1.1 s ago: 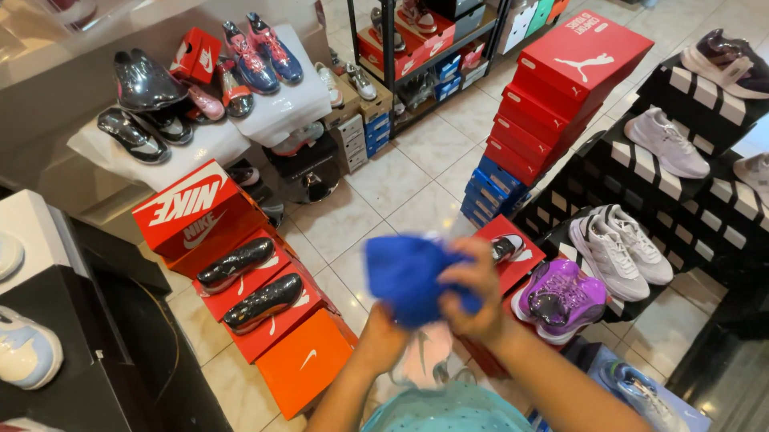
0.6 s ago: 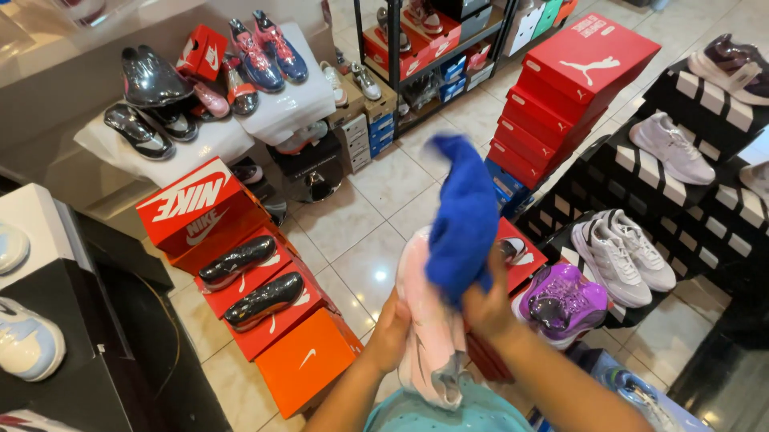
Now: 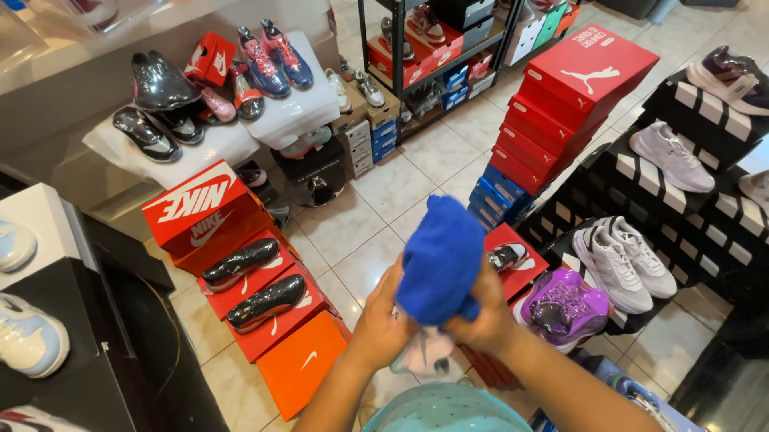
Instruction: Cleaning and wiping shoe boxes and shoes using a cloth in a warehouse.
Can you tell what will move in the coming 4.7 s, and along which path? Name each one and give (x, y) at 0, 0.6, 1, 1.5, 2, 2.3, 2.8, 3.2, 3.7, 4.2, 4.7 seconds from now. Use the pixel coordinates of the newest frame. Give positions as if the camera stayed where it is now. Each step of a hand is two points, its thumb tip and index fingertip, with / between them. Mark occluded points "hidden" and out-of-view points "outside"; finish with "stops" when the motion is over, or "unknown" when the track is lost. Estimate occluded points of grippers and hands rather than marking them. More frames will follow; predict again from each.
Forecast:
blue cloth: (440, 262) (434, 237) (430, 278) (392, 287) (447, 293) (467, 267) (481, 301) (458, 277) (472, 308) (422, 326) (369, 354)
pale pink sneaker: (423, 342) (413, 319) (363, 267) (332, 252) (412, 278) (420, 279) (418, 321) (432, 351) (436, 346) (369, 329) (321, 350)
left hand: (426, 315)/(413, 255) (409, 296)/(391, 244) (347, 301)/(342, 249) (344, 280)/(335, 241) (398, 287)/(390, 244) (393, 267)/(388, 234) (400, 310)/(411, 265) (426, 318)/(430, 283) (401, 322)/(425, 298) (392, 343)/(343, 316) (331, 379)/(319, 342)
right hand: (444, 310)/(456, 256) (433, 306)/(432, 267) (415, 316)/(413, 283) (412, 326)/(405, 270) (454, 275)/(432, 269) (470, 264)/(454, 253) (466, 292)/(465, 278) (462, 317)/(462, 286) (473, 342)/(462, 324) (421, 315)/(408, 315) (355, 339)/(376, 331)

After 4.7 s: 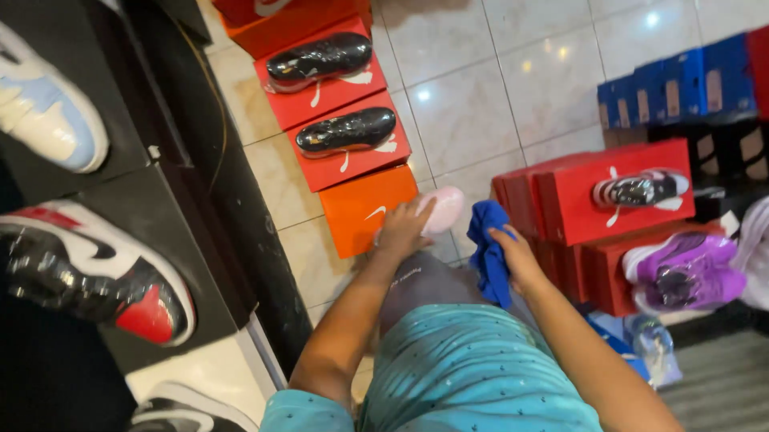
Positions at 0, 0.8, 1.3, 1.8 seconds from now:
blue cloth: (489, 250) (449, 276) (433, 282) (460, 281)
pale pink sneaker: (435, 214) (411, 195) stops
left hand: (428, 243)/(434, 202) (426, 247)/(446, 231) (436, 238)/(445, 228) (427, 243)/(432, 229)
right hand: (488, 231)/(502, 225) (458, 259)/(459, 259) (447, 260)/(447, 264) (479, 271)/(476, 270)

